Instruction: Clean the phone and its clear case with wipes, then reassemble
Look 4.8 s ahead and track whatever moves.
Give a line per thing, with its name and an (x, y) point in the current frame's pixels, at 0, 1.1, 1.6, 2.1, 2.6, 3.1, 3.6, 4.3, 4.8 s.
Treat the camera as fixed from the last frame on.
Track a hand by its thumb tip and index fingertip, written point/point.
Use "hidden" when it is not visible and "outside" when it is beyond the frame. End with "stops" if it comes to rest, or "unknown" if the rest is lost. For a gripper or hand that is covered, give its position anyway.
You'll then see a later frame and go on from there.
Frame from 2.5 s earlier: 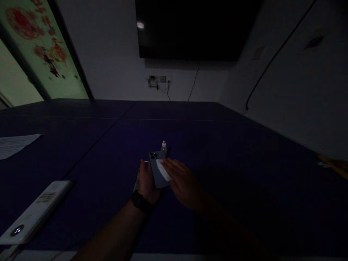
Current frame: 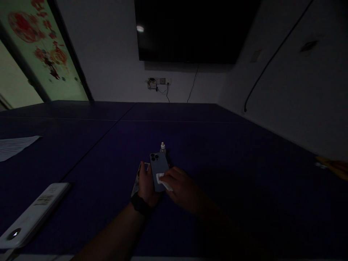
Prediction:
white wipe: (164, 181) (162, 191) (168, 183) (166, 182) (172, 179) (166, 188) (169, 179) (168, 181) (165, 190)
right hand: (163, 190)/(156, 187) (163, 192)/(156, 188) (166, 190)/(159, 187) (164, 191)/(158, 189) (173, 184)/(166, 181) (170, 190)/(162, 186) (171, 189)/(161, 183) (171, 193)/(160, 187) (171, 196)/(161, 190)

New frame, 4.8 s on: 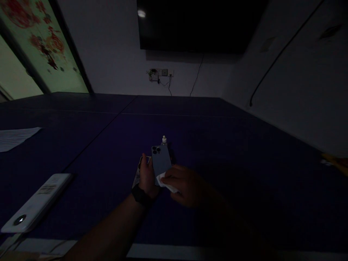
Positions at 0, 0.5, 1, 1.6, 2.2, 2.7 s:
blue smartphone: (162, 163) (166, 166) (165, 166) (168, 172) (169, 172) (172, 172)
white wipe: (166, 183) (174, 158) (171, 169) (165, 165) (169, 164) (177, 154)
right hand: (172, 188)/(162, 183) (178, 166)/(168, 156) (175, 174)/(164, 168) (172, 174)/(159, 165) (173, 179)/(160, 172) (180, 161)/(170, 152)

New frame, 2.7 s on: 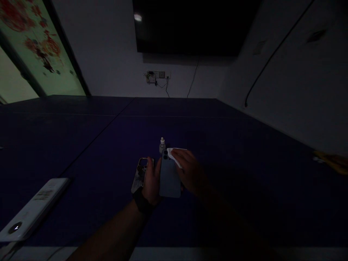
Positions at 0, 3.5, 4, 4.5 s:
blue smartphone: (171, 174) (176, 174) (176, 177) (179, 180)
white wipe: (175, 155) (185, 153) (172, 155) (175, 158)
left hand: (152, 156)/(169, 154) (162, 159)/(179, 162) (167, 161)/(180, 164) unknown
right hand: (179, 162)/(169, 153) (185, 151)/(177, 152) (175, 164)/(166, 152) (179, 163)/(168, 156)

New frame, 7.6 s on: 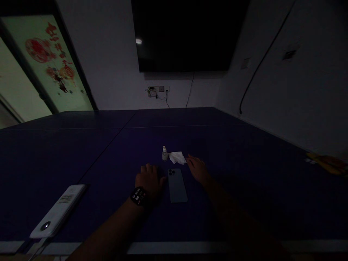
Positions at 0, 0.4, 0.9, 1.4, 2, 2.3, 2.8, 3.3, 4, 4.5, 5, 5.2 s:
blue smartphone: (177, 185) (177, 185) (177, 185) hidden hidden hidden (183, 182) (188, 174) (185, 165) (190, 163) (186, 162) (184, 161)
clear patterned phone case: (151, 172) (152, 169) (173, 172) (177, 184) (177, 183) (177, 183) (177, 182) (178, 175) (173, 170) (175, 169) (173, 170) (172, 169)
left hand: (165, 177)/(156, 171) (159, 175)/(154, 171) (181, 180)/(172, 167) (182, 205)/(169, 185) (179, 203)/(171, 194) (178, 201)/(169, 192) (177, 203)/(171, 188) (177, 186)/(174, 173) (169, 173)/(170, 167) (169, 173)/(168, 167) (167, 172)/(166, 170) (167, 172)/(165, 170)
right hand: (187, 160)/(183, 159) (191, 159)/(187, 157) (175, 164)/(172, 164) (175, 165)/(173, 168) (172, 170)/(174, 168) (172, 170)/(174, 166) (173, 168)/(175, 167) (177, 161)/(178, 158) (178, 159)/(178, 158) (182, 157)/(179, 157) (171, 172)/(170, 170) (169, 171)/(170, 165)

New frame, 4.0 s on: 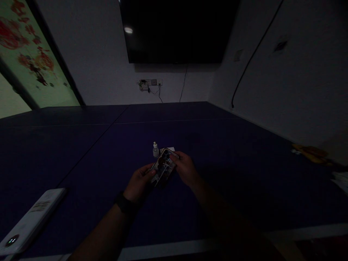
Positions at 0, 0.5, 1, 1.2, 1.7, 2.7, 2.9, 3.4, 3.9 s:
blue smartphone: (163, 167) (166, 166) (160, 165) (157, 164) (157, 168) (154, 165) (156, 170) (157, 171) (155, 164)
left hand: (159, 171)/(160, 164) (159, 171)/(159, 164) (155, 170)/(155, 167) (156, 169)/(154, 167) (157, 172)/(157, 174) (155, 169)/(155, 163) (158, 174)/(159, 168) (158, 173)/(159, 168) (154, 165)/(151, 158)
right hand: (169, 155)/(168, 154) (173, 153)/(169, 153) (159, 170)/(159, 167) (158, 169)/(159, 162) (157, 170)/(161, 170) (169, 161)/(171, 154) (162, 172)/(163, 166) (162, 169)/(162, 169) (169, 159)/(168, 160)

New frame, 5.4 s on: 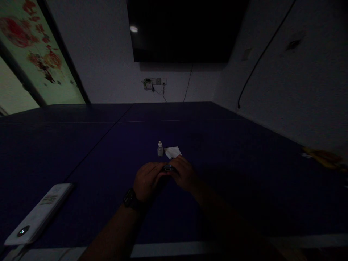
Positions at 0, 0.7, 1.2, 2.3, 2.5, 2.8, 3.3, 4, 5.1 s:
blue smartphone: (168, 169) (168, 169) (170, 170) (169, 163) (169, 163) (169, 164) (170, 162) (164, 180) (165, 181)
clear patterned phone case: (168, 169) (168, 169) (170, 170) (169, 163) (169, 163) (169, 164) (170, 162) (164, 180) (165, 181)
left hand: (165, 173)/(167, 165) (167, 171)/(165, 163) (168, 171)/(168, 170) (161, 167)/(162, 164) (161, 167)/(162, 164) (159, 166)/(161, 164) (158, 159)/(157, 157) (160, 166)/(161, 161) (159, 168)/(160, 162)
right hand: (167, 173)/(163, 169) (172, 170)/(171, 170) (168, 173)/(168, 169) (177, 162)/(177, 160) (177, 160)/(175, 160) (175, 165)/(171, 160) (180, 152)/(177, 155) (165, 185)/(168, 186) (173, 168)/(177, 173)

